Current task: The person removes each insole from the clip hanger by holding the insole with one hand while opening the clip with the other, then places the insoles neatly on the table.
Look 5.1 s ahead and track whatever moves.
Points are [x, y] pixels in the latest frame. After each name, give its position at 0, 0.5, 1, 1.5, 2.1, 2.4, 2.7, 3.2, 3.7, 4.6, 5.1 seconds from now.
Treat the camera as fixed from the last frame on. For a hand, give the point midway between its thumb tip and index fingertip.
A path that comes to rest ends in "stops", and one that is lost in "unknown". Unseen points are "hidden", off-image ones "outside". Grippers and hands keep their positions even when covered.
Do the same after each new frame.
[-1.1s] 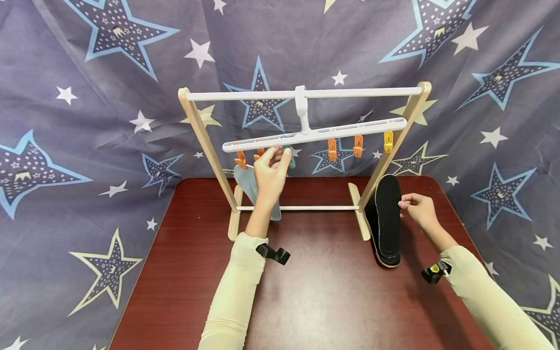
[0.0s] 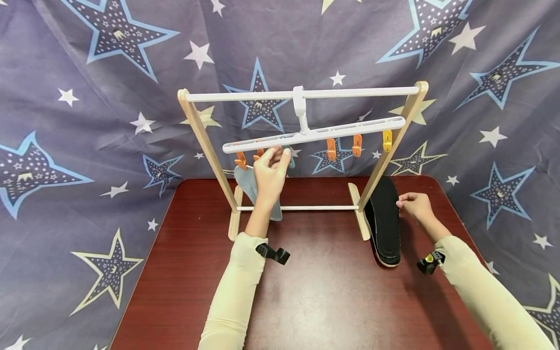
black insole: [386, 215] [386, 219] [385, 220] [384, 223] [384, 224] [386, 223] [386, 222] [387, 224] stops
right hand: [389, 203] [387, 207] [386, 210] [383, 211] stops

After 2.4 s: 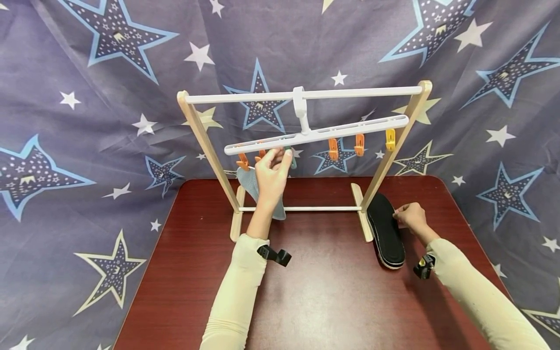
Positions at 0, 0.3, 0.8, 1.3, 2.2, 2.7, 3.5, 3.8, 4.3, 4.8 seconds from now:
left hand: [281, 151] [282, 151] [282, 151] [282, 150] [283, 150] [281, 151] [265, 165] [251, 172] [253, 166] [251, 160]
right hand: [385, 215] [385, 216] [385, 215] [385, 216] [385, 216] [385, 214] [368, 197] [367, 189] [362, 177] [321, 175]

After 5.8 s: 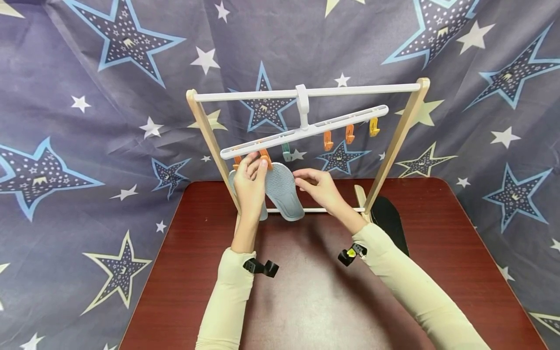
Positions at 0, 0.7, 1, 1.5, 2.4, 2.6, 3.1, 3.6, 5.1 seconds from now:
light blue insole: [283, 191] [281, 196] [281, 198] [282, 202] [282, 205] stops
white clip hanger: [306, 131] [308, 131] [312, 131] [316, 135] stops
right hand: [288, 178] [284, 184] [285, 185] [285, 188] stops

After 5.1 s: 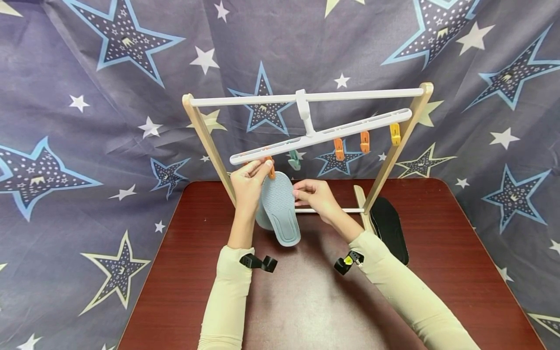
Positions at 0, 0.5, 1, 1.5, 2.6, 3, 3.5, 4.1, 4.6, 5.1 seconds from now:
light blue insole: [281, 208] [281, 208] [283, 208] [284, 209] [295, 209] [301, 208] [312, 206] [332, 200] [352, 198] [372, 199]
right hand: [285, 191] [286, 192] [287, 192] [289, 192] [301, 192] [308, 191] [320, 190] [339, 186] [360, 184] [379, 185]

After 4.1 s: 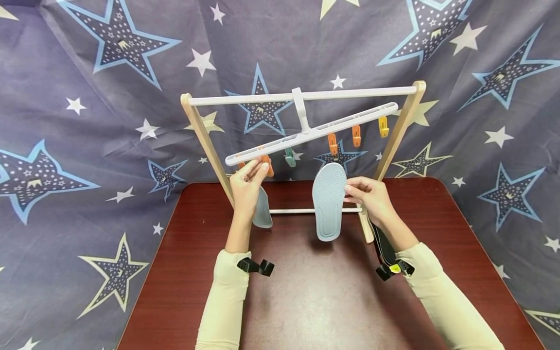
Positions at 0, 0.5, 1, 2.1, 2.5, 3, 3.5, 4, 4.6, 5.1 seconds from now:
light blue insole: [329, 200] [349, 198] [369, 198] [396, 213] [398, 217] [396, 217] [395, 216] [392, 218] stops
right hand: [336, 186] [357, 184] [376, 184] [403, 197] [404, 200] [403, 199] [400, 197] [398, 197] [395, 197] [393, 199]

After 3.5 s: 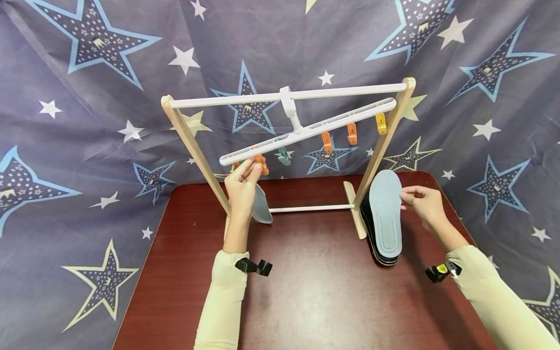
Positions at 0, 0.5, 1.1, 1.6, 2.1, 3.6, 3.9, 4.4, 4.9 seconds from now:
light blue insole: [386, 212] [384, 213] [383, 214] [382, 216] [381, 218] [379, 222] stops
right hand: [390, 193] [388, 193] [386, 193] [384, 195] [381, 196] [377, 201] stops

